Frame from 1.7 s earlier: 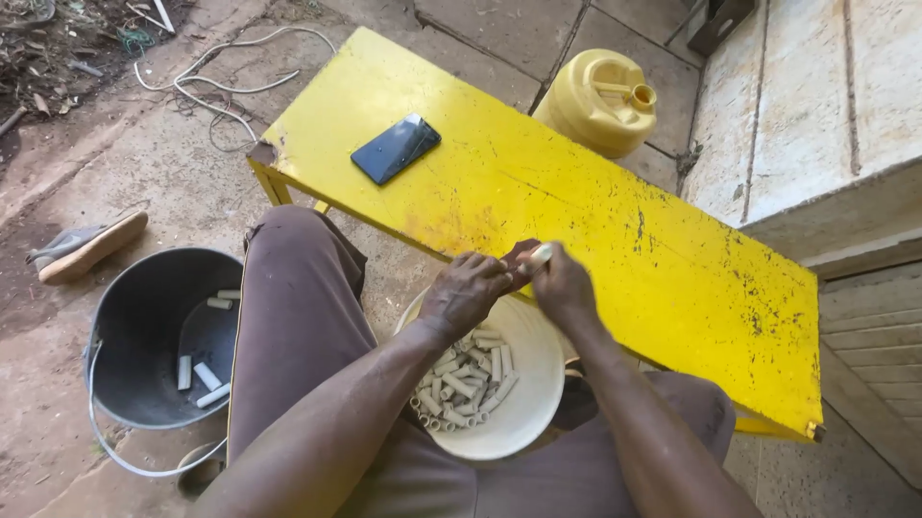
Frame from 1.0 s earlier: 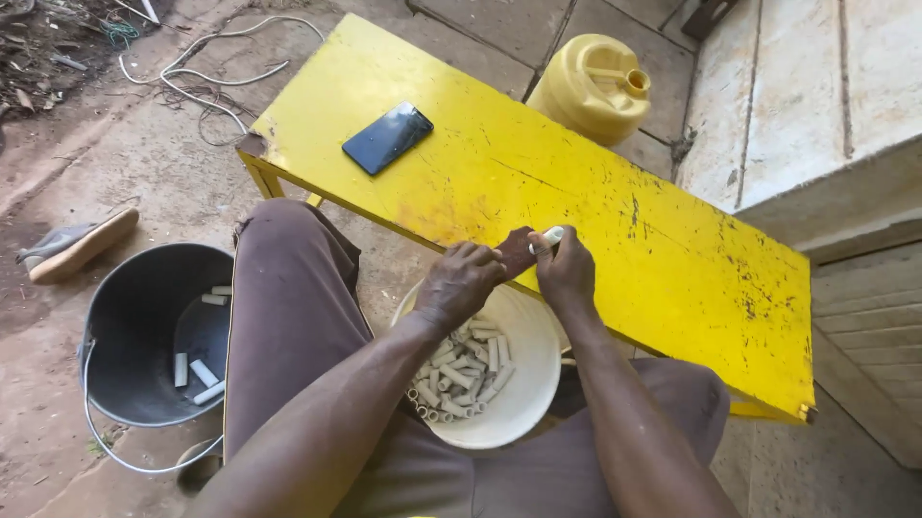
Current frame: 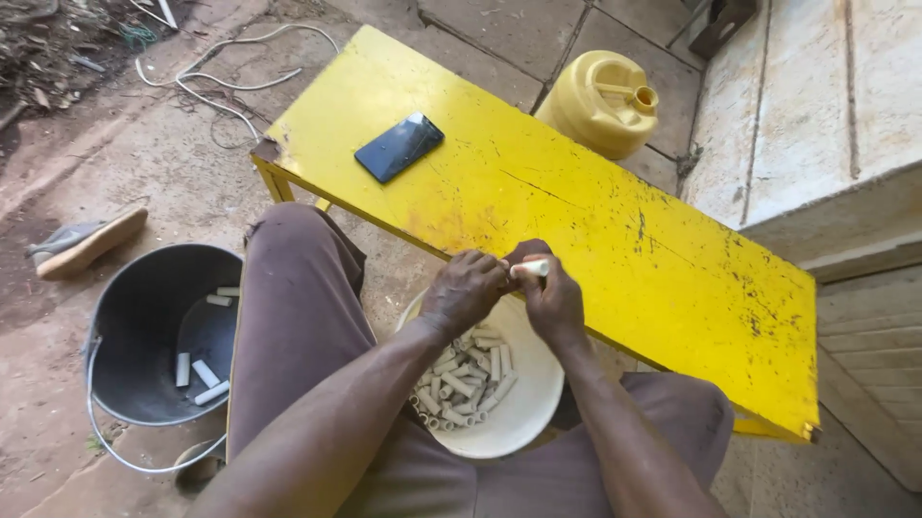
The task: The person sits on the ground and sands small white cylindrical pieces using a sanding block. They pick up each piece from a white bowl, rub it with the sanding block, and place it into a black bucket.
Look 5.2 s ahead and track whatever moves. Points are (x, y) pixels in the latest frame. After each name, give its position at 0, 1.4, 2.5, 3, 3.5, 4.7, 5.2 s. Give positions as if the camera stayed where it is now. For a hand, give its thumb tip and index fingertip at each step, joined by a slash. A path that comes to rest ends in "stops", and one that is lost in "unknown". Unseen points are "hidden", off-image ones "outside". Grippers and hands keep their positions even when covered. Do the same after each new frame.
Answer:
small white tube piece: (530, 269) (533, 259) (546, 250) (556, 248) (542, 252) (544, 252) (552, 256)
right hand: (513, 259)/(527, 256) (520, 253)/(541, 251) (520, 256)/(535, 260) (541, 244)/(561, 252) (531, 240)/(549, 249) (520, 259)/(541, 262) (539, 242)/(550, 259)

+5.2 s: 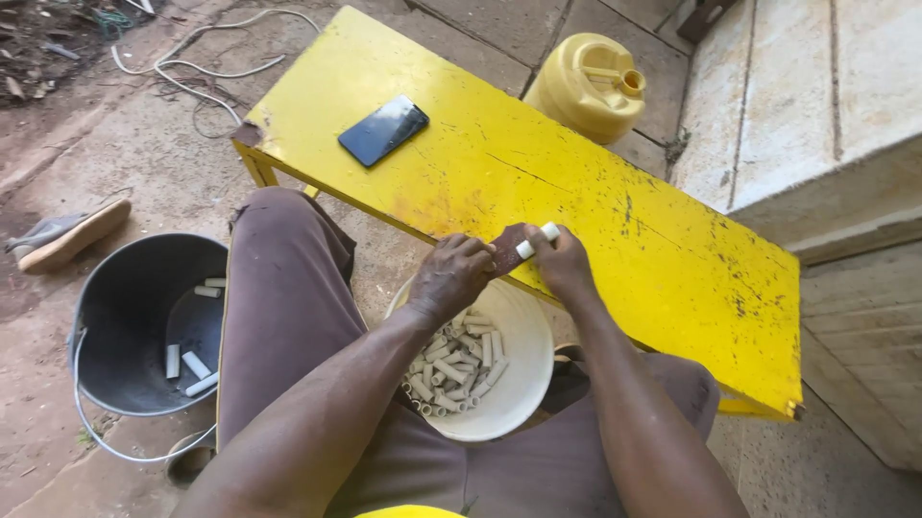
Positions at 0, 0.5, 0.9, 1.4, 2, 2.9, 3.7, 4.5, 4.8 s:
small white tube piece: (537, 240) (529, 243) (541, 243) (542, 253) (535, 249) (527, 255) (537, 250) (530, 243) (506, 260)
right hand: (524, 227)/(535, 244) (512, 233)/(524, 242) (519, 247)/(525, 247) (537, 245)/(542, 244) (518, 256)/(529, 251) (508, 265)/(525, 257) (518, 257)/(533, 248) (528, 243)/(532, 257) (512, 244)/(520, 271)

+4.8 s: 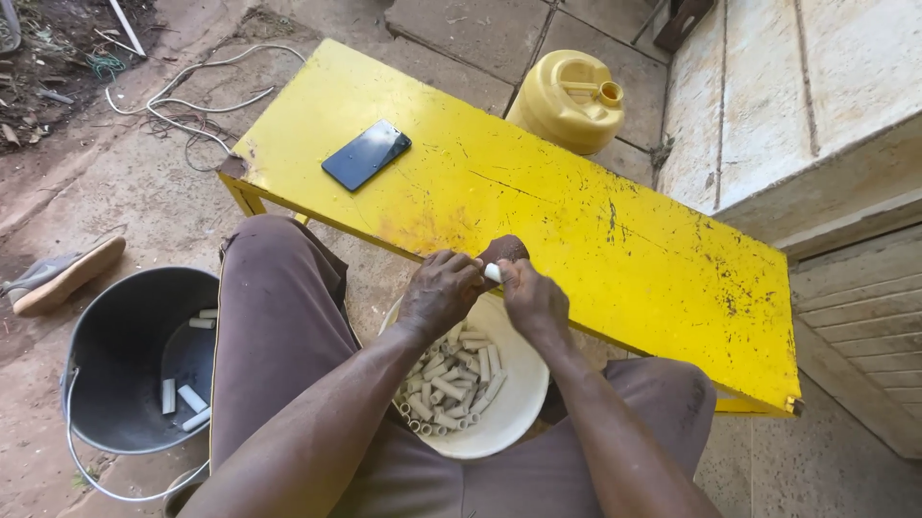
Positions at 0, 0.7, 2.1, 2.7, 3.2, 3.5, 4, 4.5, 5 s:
small white tube piece: (496, 273) (518, 265) (518, 253) (552, 289) (517, 304) (479, 299) (479, 318) (472, 306) (470, 320)
dark red sandpaper piece: (500, 255) (496, 255) (498, 257) (502, 257) (506, 257) (505, 255) (501, 327) (496, 317) (480, 368)
left hand: (486, 283)/(477, 284) (485, 282)/(477, 286) (480, 281)/(477, 284) (475, 285)/(482, 285) (513, 324)/(514, 290) (475, 313)/(482, 282) (465, 317)/(484, 283) (484, 300)/(484, 308) (490, 334)/(488, 301)
right hand: (499, 257)/(510, 283) (518, 251)/(531, 262) (499, 250)/(510, 262) (565, 277)/(553, 284) (521, 289)/(516, 291) (505, 239)/(532, 250) (502, 296)/(507, 275) (517, 302)/(512, 287) (500, 329)/(499, 316)

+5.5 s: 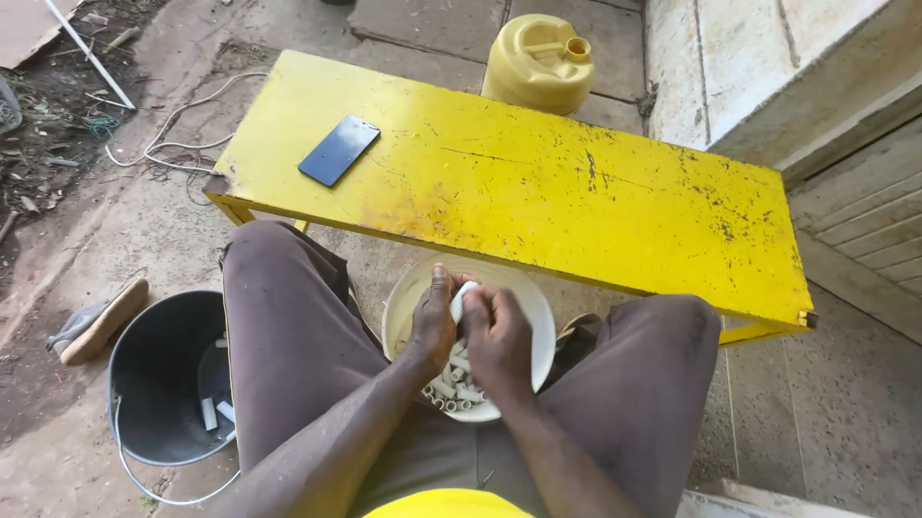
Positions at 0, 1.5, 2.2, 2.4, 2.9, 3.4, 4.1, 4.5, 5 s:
small white tube piece: (462, 301) (468, 314) (464, 321) (462, 323) (464, 309) (456, 310) stops
dark red sandpaper piece: (467, 322) hidden hidden (487, 346) (478, 323) (471, 321) (475, 303) stops
left hand: (434, 263)/(480, 279) (442, 277)/(483, 301) (451, 274)/(498, 299) (451, 272)/(497, 298) (456, 271)/(489, 283) (440, 273)/(481, 293) (434, 274)/(477, 290) (430, 275)/(474, 289) (428, 271)/(469, 286)
right hand: (470, 289)/(468, 290) (468, 310)/(471, 305) (464, 302)/(469, 302) (482, 290)/(505, 288) (484, 295)/(491, 301) (466, 298)/(470, 301) (473, 294)/(476, 298) (459, 294)/(458, 300) (462, 291)/(466, 294)

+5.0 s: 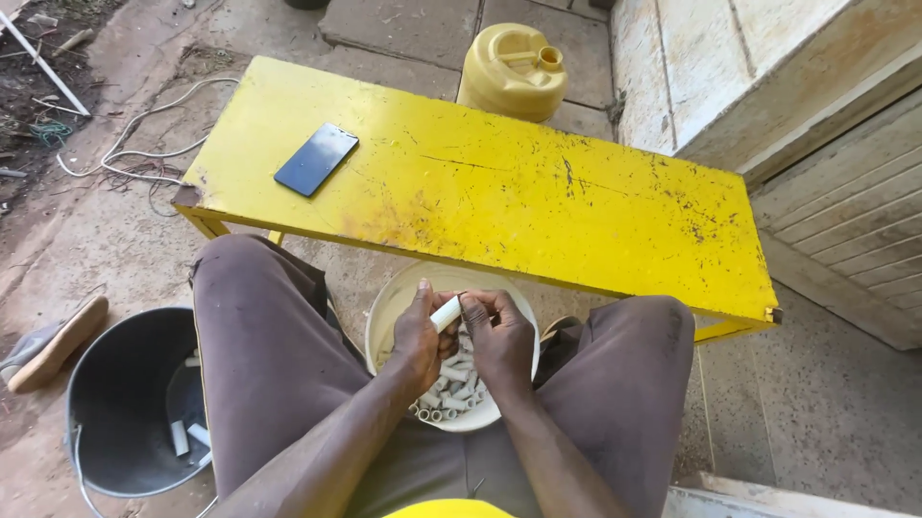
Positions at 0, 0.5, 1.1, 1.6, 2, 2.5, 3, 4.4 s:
small white tube piece: (445, 314) (453, 312) (444, 312) (464, 305) (451, 303) (449, 297) (451, 318) (454, 319)
dark red sandpaper piece: (462, 309) (469, 306) (490, 315) (506, 322) (475, 319) hidden hidden (464, 298)
left hand: (417, 281)/(458, 294) (427, 279)/(469, 294) (423, 277)/(465, 289) (456, 282)/(464, 277) (445, 279)/(461, 281) (431, 279)/(445, 291) stops
right hand: (453, 300)/(457, 303) (463, 296)/(467, 298) (445, 301)/(452, 307) (521, 280)/(503, 281) (465, 305)/(471, 291) (450, 308)/(446, 299) (465, 301)/(457, 311) (463, 310)/(469, 283)

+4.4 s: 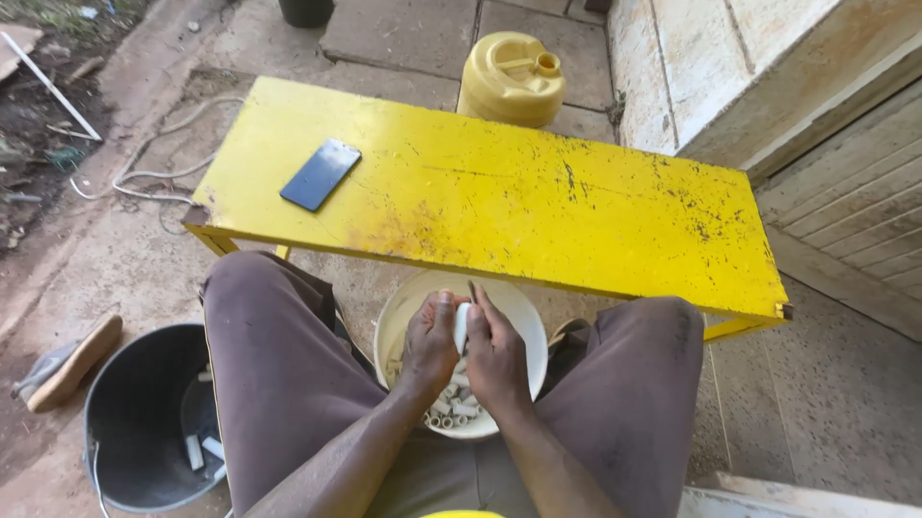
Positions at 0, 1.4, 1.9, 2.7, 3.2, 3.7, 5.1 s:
small white tube piece: (461, 327) (442, 319) (440, 327) (437, 319) (437, 325) (445, 318) (441, 314)
dark red sandpaper piece: (471, 305) (446, 336) hidden hidden hidden (461, 304) (458, 306)
left hand: (442, 291)/(470, 306) (382, 277)/(455, 298) (392, 280)/(459, 309) (391, 277)/(458, 305) (385, 277)/(450, 302) (392, 281)/(459, 304) (409, 274)/(456, 300)
right hand: (470, 318)/(475, 290) (452, 343)/(444, 309) (452, 341)/(440, 313) (448, 328)/(441, 310) (445, 339)/(438, 306) (454, 331)/(448, 298) (458, 327)/(452, 294)

